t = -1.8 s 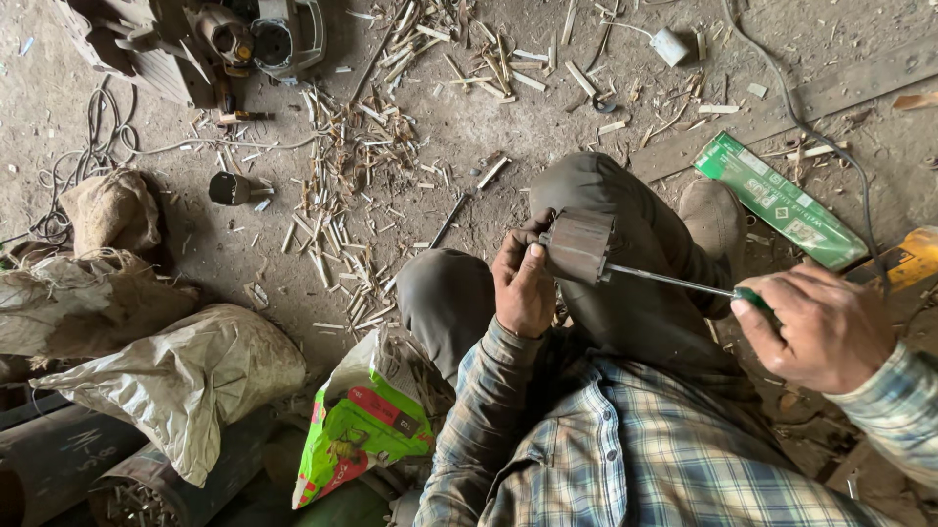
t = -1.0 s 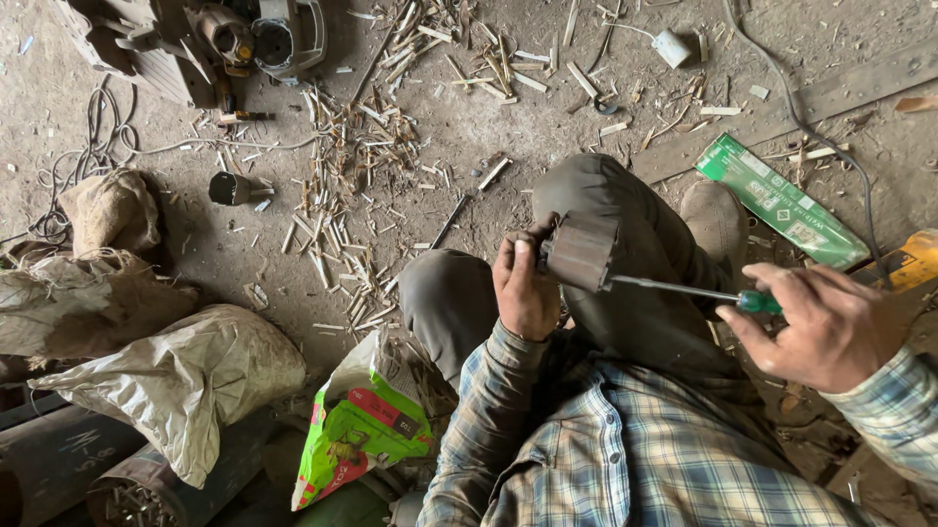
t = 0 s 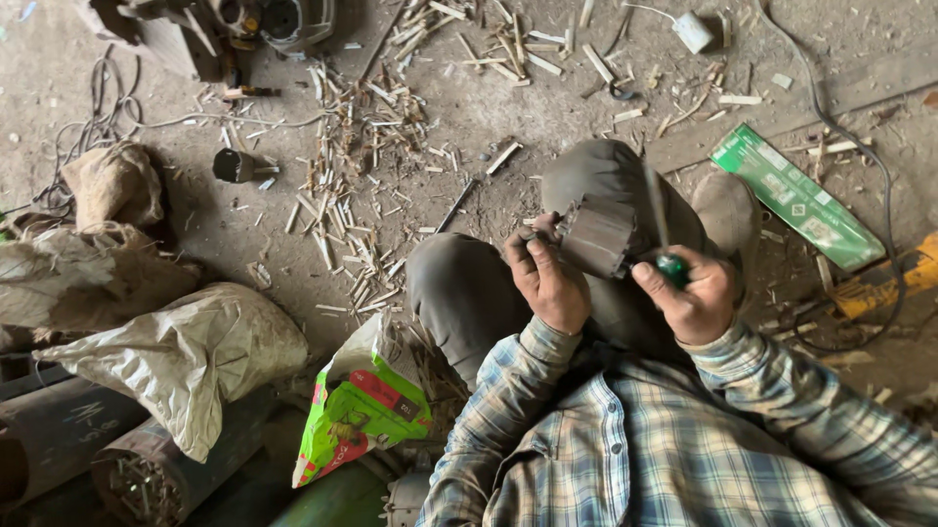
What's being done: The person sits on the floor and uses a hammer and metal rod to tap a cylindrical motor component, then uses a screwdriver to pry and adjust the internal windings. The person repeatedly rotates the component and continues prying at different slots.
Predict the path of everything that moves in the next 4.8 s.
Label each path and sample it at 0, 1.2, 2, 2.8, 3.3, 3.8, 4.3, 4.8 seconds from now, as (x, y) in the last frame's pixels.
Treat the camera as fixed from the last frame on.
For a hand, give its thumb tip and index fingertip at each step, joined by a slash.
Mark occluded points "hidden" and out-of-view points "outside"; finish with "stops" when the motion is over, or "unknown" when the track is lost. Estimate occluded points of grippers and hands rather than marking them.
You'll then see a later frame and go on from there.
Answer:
gray cylindrical motor stator with copper windings: (598, 237) (543, 220) (632, 224) (678, 253) (663, 259) (653, 277) (586, 267) (581, 269)
green-handled screwdriver: (663, 234) (929, 209) (683, 211) (771, 203) (740, 240) (734, 313) (719, 318) (698, 324)
left hand: (535, 245)/(537, 237) (493, 226)/(492, 216) (544, 233)/(549, 214) (554, 230)/(532, 191) (636, 305)/(595, 246) (627, 298)/(599, 236) (557, 269)/(573, 230) (546, 257)/(547, 241)
right hand: (640, 267)/(646, 273) (843, 229)/(847, 220) (644, 260)/(663, 193) (698, 301)/(713, 217) (671, 312)/(701, 231) (695, 332)/(713, 307) (735, 348)/(732, 315) (723, 350)/(721, 321)

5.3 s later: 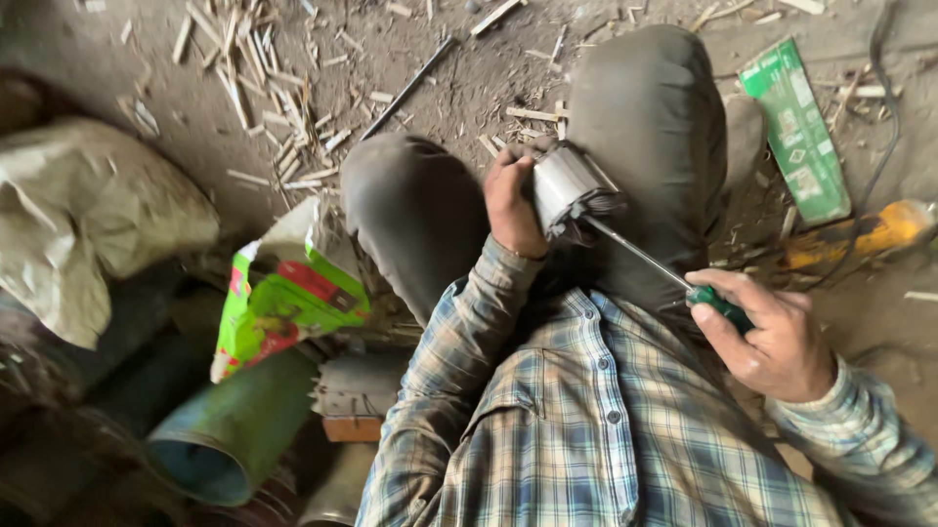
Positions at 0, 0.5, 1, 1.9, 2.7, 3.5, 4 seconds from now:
gray cylindrical motor stator with copper windings: (572, 190) (584, 194) (582, 193) (594, 183) (604, 205) (597, 210) (622, 166)
green-handled screwdriver: (674, 278) (676, 279) (700, 283) (671, 277) (680, 327) (706, 303) (722, 262)
left hand: (520, 163)/(534, 155) (535, 161)/(549, 154) (536, 165)/(542, 152) (555, 154)/(555, 143) (559, 173)/(570, 160) (545, 188)/(557, 169) (567, 146)/(568, 140)
right hand: (699, 306)/(698, 273) (709, 310)/(700, 274) (741, 314)/(725, 284) (740, 357)/(691, 295) (720, 375)/(709, 336) (762, 352)/(723, 313) (750, 301)/(753, 265)

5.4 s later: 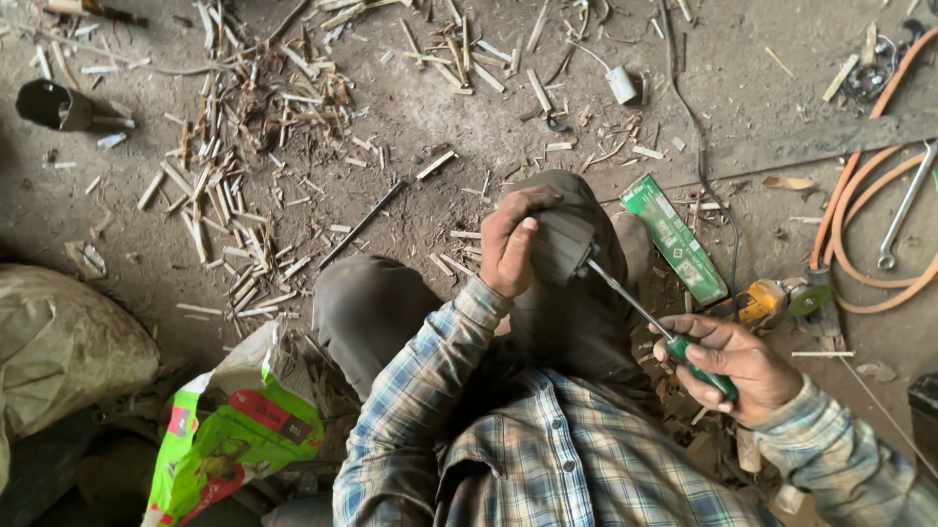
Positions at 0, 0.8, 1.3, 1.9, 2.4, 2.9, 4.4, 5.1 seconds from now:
green-handled screwdriver: (661, 329) (652, 312) (654, 314) (655, 330) (658, 327) (666, 310) (679, 327) (662, 320)
left hand: (531, 224)/(549, 200) (525, 221)/(546, 197) (531, 223)/(549, 197) (531, 222)/(550, 199) (528, 225)/(550, 200) (526, 231)/(562, 196) (508, 223)/(553, 190) (495, 220)/(539, 182)
right hand: (697, 345)/(664, 325) (687, 339)/(667, 320) (693, 330)/(686, 312) (684, 344)/(663, 336) (676, 341)/(661, 330) (678, 329)/(695, 305) (685, 347)/(706, 336) (675, 338)/(692, 327)

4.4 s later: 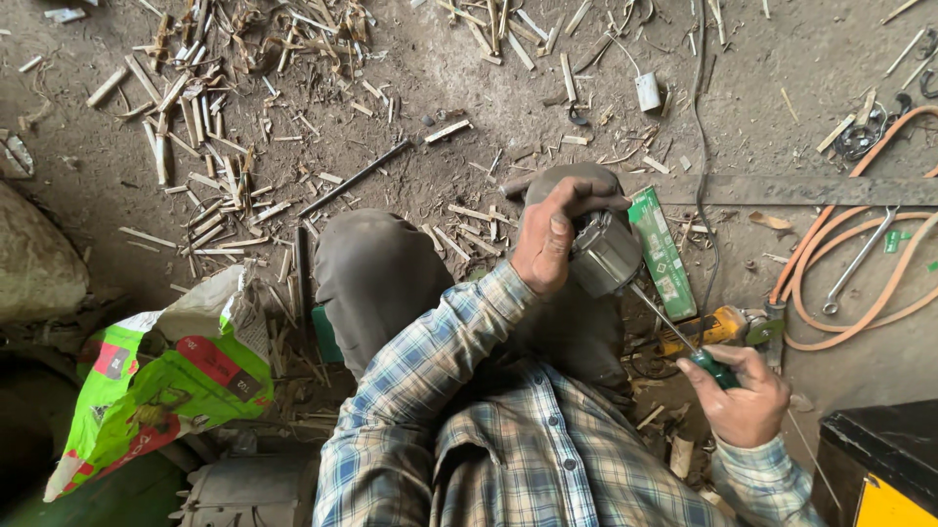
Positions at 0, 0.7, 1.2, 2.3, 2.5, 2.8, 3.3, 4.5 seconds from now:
gray cylindrical motor stator with copper windings: (604, 253) (603, 241) (603, 241) (597, 247) stops
green-handled screwdriver: (684, 340) (670, 330) (675, 331) (660, 333) (666, 329) stops
left hand: (558, 217)/(600, 184) (541, 210)/(582, 172) (541, 207)/(585, 173) (552, 208)/(569, 197) (558, 194)/(556, 199) (557, 198)/(556, 203) (555, 198)/(558, 198) (544, 188)/(556, 196)
right hand: (689, 361)/(709, 351) (681, 351)/(698, 342) (682, 356)/(711, 338) (671, 352)/(683, 342) (672, 349)/(691, 340) (686, 345)/(717, 338) (687, 352)/(713, 343) (681, 346)/(715, 340)

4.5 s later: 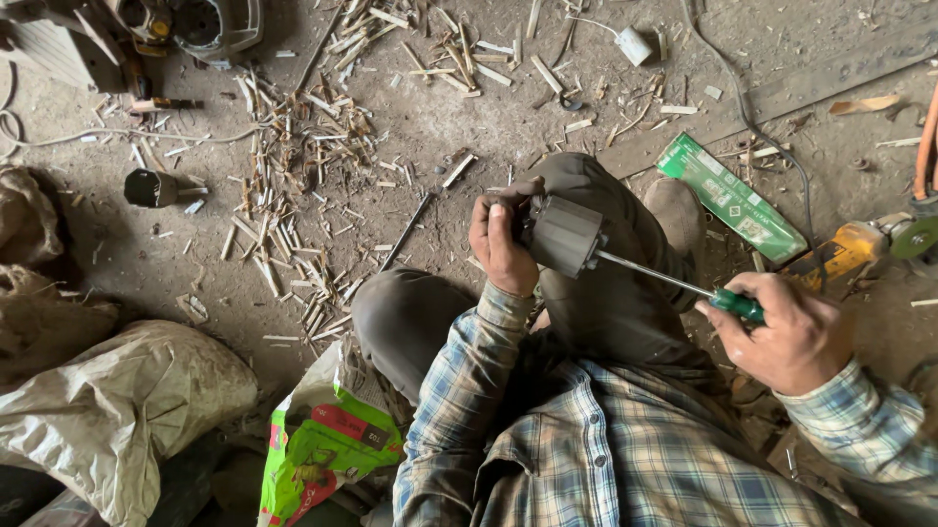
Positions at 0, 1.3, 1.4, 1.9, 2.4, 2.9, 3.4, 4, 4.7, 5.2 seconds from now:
gray cylindrical motor stator with copper windings: (564, 236) (572, 226) (571, 223) (603, 240) (606, 256) (604, 251) (619, 238) (624, 228) (568, 235) (563, 224)
green-handled screwdriver: (687, 285) (745, 259) (776, 240) (659, 238) (667, 228) (664, 221) (685, 202) (706, 196) (730, 247) (710, 264)
left hand: (497, 205)/(514, 207) (471, 208)/(492, 204) (470, 205)/(490, 202) (502, 215)/(520, 210) (483, 181)/(484, 182) (567, 283)/(520, 194) (632, 294)/(556, 198) (618, 292)/(531, 192) (607, 271)/(507, 194) (598, 249)/(493, 191)
right hand: (706, 304)/(739, 286) (720, 258)/(722, 264) (747, 247)/(753, 250) (634, 275)/(638, 205) (622, 302)/(631, 217) (614, 297)/(626, 213) (656, 222)/(635, 205) (692, 230)/(659, 208) (703, 274)/(712, 238) (729, 296)/(724, 258)

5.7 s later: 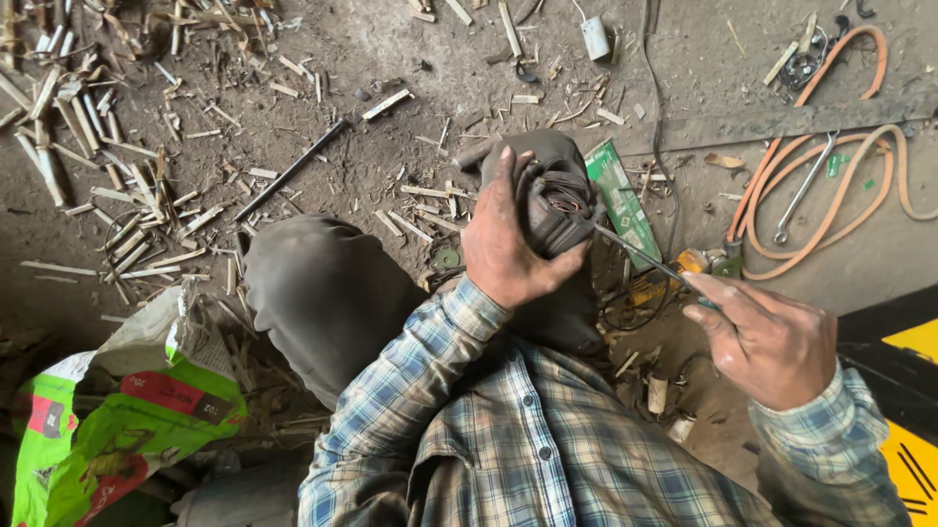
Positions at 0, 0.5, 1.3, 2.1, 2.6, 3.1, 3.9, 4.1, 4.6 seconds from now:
gray cylindrical motor stator with copper windings: (558, 211) (564, 208) (569, 206) (566, 209) (568, 204) (575, 217) (578, 214) (574, 210) (568, 192)
green-handled screwdriver: (673, 274) (667, 273) (636, 267) (644, 265) (635, 255) (615, 245) (667, 263) (676, 256) (645, 258)
left hand: (583, 243)/(497, 150) (577, 242)/(512, 158) (587, 240)/(537, 162) (580, 246)/(507, 143) (578, 240)/(506, 135) (583, 246)/(521, 167) (579, 250)/(540, 159) (573, 252)/(541, 155) (570, 234)/(530, 141)
right hand: (692, 308)/(691, 272) (705, 311)/(692, 271) (649, 300)/(647, 265) (657, 293)/(659, 260) (644, 281)/(648, 249) (615, 278)/(629, 253) (692, 296)/(696, 271) (716, 282)/(711, 267) (662, 284)/(667, 273)

